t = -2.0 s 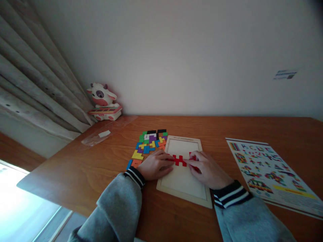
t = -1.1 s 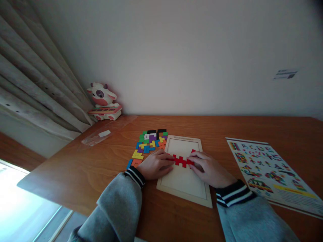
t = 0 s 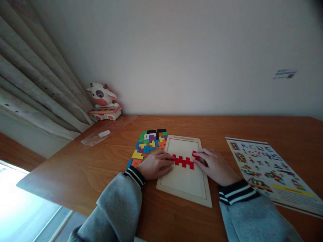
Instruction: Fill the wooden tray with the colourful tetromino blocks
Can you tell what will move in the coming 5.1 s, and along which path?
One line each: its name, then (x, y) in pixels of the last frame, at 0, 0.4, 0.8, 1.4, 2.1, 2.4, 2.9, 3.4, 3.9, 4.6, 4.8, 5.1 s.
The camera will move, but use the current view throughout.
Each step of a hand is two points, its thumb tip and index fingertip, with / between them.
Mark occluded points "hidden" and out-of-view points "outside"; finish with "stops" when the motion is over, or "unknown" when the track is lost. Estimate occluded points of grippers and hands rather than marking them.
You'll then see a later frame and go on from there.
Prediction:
red zigzag block: (196, 155) (196, 156) (197, 161) (198, 162) (198, 165) (197, 165) (197, 166) (196, 164) (198, 166) stops
left hand: (172, 168)/(175, 165) (172, 168)/(175, 165) (172, 168)/(175, 165) (172, 168)/(176, 165) (172, 168)/(175, 165) (172, 168)/(176, 165) (172, 168)/(176, 165) (172, 168)/(176, 165) (162, 154)/(166, 151) (140, 161)/(143, 151) (149, 177)/(154, 162) (151, 173)/(155, 164)
right hand: (197, 159)/(194, 157) (200, 162)/(194, 162) (199, 164)/(192, 158) (193, 167)/(192, 161) (194, 166)/(192, 164) (193, 167)/(190, 164) (194, 168)/(190, 166) (194, 164)/(190, 161) (203, 155)/(200, 153) (205, 155)/(203, 152) (205, 154)/(204, 152) (209, 154)/(208, 152)

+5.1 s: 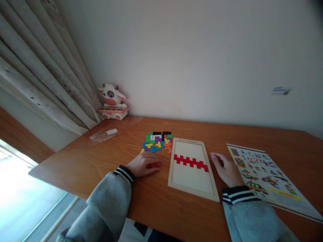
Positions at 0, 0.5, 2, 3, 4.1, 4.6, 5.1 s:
orange U-shaped block: (156, 165) (155, 164) (164, 160) (180, 169) (179, 166) stops
left hand: (159, 170)/(162, 163) (153, 173)/(156, 159) (162, 164)/(164, 157) (177, 177)/(180, 174) (177, 174)/(179, 172) (175, 173)/(178, 170) (167, 157)/(170, 153)
right hand: (213, 156)/(210, 155) (216, 161)/(214, 161) (210, 151)/(208, 151) (204, 155)/(201, 154) (186, 165)/(178, 158) (185, 166)/(179, 157) (197, 155)/(194, 150)

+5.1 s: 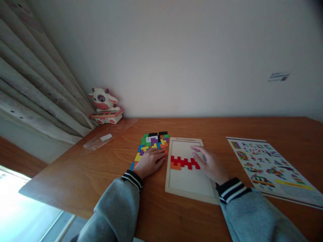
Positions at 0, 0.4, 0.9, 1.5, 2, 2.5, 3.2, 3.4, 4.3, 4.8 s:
orange U-shaped block: (164, 153) (163, 155) (163, 165) (163, 167) (161, 170) (162, 164) (192, 162) (191, 166) (193, 173) (192, 172)
left hand: (164, 159)/(167, 154) (164, 160)/(166, 153) (169, 166)/(171, 162) (168, 170)/(170, 165) (162, 177)/(165, 165) (163, 168)/(164, 162) (187, 175)/(187, 165) (187, 173)/(188, 168) (187, 183)/(189, 181) (187, 182)/(187, 180)
right hand: (194, 153)/(191, 148) (202, 147)/(200, 145) (190, 169)/(188, 158) (195, 163)/(190, 157) (196, 161)/(191, 155) (197, 155)/(194, 151) (190, 160)/(187, 157) (191, 170)/(186, 163) (194, 176)/(192, 168) (194, 174)/(193, 164)

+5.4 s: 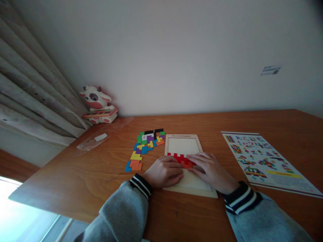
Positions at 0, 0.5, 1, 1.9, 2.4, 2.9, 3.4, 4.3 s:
orange U-shaped block: (136, 165) (144, 165) (152, 165) (161, 152) (174, 150) (176, 152) (177, 153) (199, 148)
left hand: (182, 177)/(183, 175) (150, 168)/(153, 160) (152, 172)/(157, 166) (156, 158)/(161, 154) (170, 154)/(174, 150) (173, 154)/(176, 151) (175, 157)/(180, 155) (184, 163)/(188, 159)
right hand: (190, 168)/(185, 158) (192, 165)/(189, 157) (192, 164)/(188, 157) (209, 148)/(206, 144) (198, 160)/(193, 155) (198, 159)/(193, 156) (199, 157)/(194, 154) (205, 149)/(202, 144)

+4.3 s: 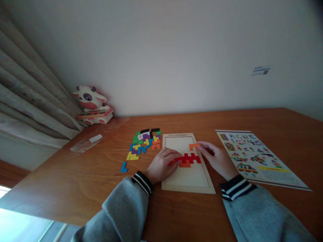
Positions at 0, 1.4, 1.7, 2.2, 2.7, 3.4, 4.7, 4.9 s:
orange U-shaped block: (194, 147) (192, 151) (192, 151) (192, 150) (192, 150) (191, 151) stops
left hand: (179, 162)/(184, 158) (186, 176)/(192, 165) stops
right hand: (200, 147)/(197, 143) (195, 162)/(189, 150) (194, 161)/(188, 151) (198, 160)/(189, 150) (195, 158)/(190, 150) (194, 161)/(191, 153) (194, 162)/(191, 156) (195, 162)/(190, 157)

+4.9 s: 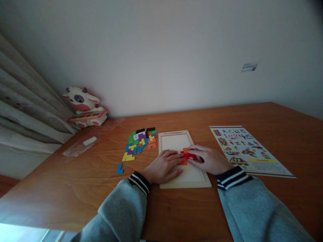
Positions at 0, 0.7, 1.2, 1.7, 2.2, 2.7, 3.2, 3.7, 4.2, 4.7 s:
orange U-shaped block: (152, 146) (152, 146) (152, 146) (152, 146) (153, 146) (153, 146) (155, 141) (174, 149) stops
left hand: (182, 172)/(187, 161) (165, 159)/(170, 153) (162, 164)/(167, 157) (167, 169)/(172, 163) (155, 152)/(158, 147) (152, 151)/(152, 148) (153, 147)/(156, 145) (172, 150)/(176, 148) (174, 153)/(177, 153) (172, 153)/(175, 154)
right hand: (190, 159)/(186, 154) (190, 157)/(187, 149) (188, 159)/(183, 151) (181, 164)/(175, 157) (183, 160)/(177, 153) (186, 155)/(182, 150) (190, 149)/(188, 144) (188, 150)/(185, 146) (185, 157)/(180, 152) (181, 165)/(177, 159)

